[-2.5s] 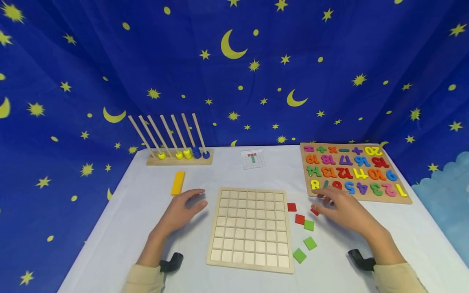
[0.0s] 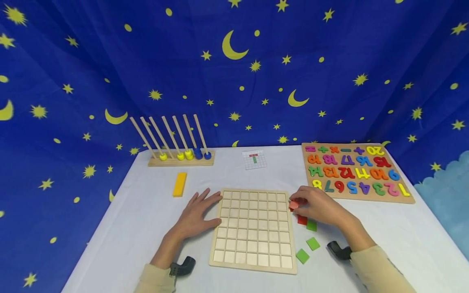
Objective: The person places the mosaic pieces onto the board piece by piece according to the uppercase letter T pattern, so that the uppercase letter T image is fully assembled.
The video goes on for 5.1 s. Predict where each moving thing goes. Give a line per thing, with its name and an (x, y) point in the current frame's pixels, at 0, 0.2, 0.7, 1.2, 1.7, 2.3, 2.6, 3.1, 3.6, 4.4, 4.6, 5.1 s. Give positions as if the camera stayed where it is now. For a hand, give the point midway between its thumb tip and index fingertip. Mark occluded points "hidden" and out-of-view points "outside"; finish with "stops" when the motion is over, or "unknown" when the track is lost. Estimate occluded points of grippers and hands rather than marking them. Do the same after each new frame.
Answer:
red square mosaic tile: (294, 204) (290, 205) (282, 204) (274, 203) (262, 201) (249, 202) (243, 203) stops
right hand: (290, 207) (285, 207) (277, 206) (270, 205) (257, 204) (245, 204) (240, 205) (242, 207) (256, 193) (287, 210) (289, 211) (292, 212)

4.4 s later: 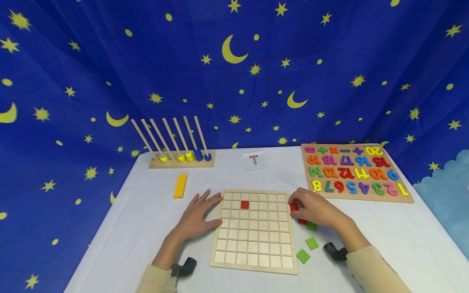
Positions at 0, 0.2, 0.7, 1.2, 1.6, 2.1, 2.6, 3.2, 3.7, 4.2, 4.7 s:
red square mosaic tile: (294, 208) (294, 210) (300, 208) (298, 206) (288, 203) (273, 200) (263, 201) (255, 203) stops
right hand: (287, 210) (289, 211) (292, 212) (290, 210) (280, 208) (266, 204) (256, 205) (250, 206) (251, 207) (261, 203) (280, 199)

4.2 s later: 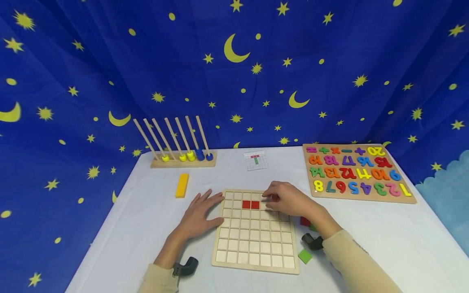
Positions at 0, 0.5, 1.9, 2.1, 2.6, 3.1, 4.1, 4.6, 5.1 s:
red square mosaic tile: (305, 221) (305, 221) (307, 210) (307, 210) (307, 210) (303, 210) (284, 202) (275, 201) (270, 201)
right hand: (262, 203) (281, 199) (300, 213) (302, 213) (299, 213) (296, 214) (278, 207) (268, 205) (263, 204)

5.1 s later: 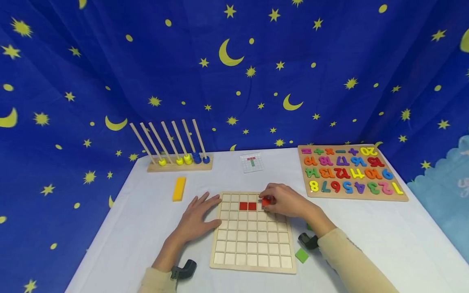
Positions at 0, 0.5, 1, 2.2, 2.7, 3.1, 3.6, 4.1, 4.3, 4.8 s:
green square mosaic tile: (309, 227) (309, 227) (309, 227) (309, 227) (309, 227) (309, 227) (311, 219) (305, 218) stops
right hand: (259, 205) (257, 208) (257, 209) (274, 207) (297, 212) (306, 226) (306, 223) (300, 221) stops

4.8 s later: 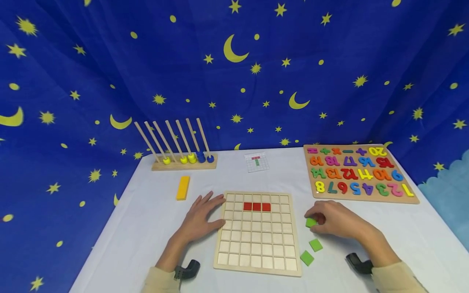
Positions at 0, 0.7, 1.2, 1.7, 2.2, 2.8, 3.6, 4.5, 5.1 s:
green square mosaic tile: (311, 222) (308, 214) (292, 211) (281, 210) (270, 210) (260, 212) (257, 215) stops
right hand: (306, 225) (303, 216) (286, 215) (276, 213) (265, 213) (254, 216) (252, 219) (270, 211) (298, 221)

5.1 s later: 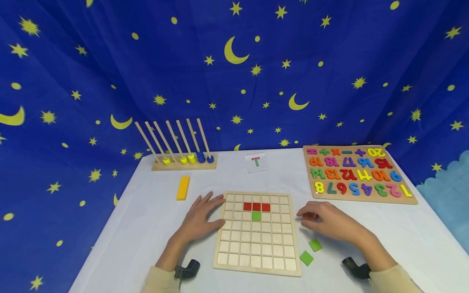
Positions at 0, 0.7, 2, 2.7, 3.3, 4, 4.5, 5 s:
green square mosaic tile: (315, 245) (313, 239) (315, 222) (305, 214) (287, 212) (270, 214) (261, 218) (257, 223)
right hand: (297, 221) (310, 241) (309, 225) (301, 217) (283, 216) (265, 218) (257, 223) (252, 227)

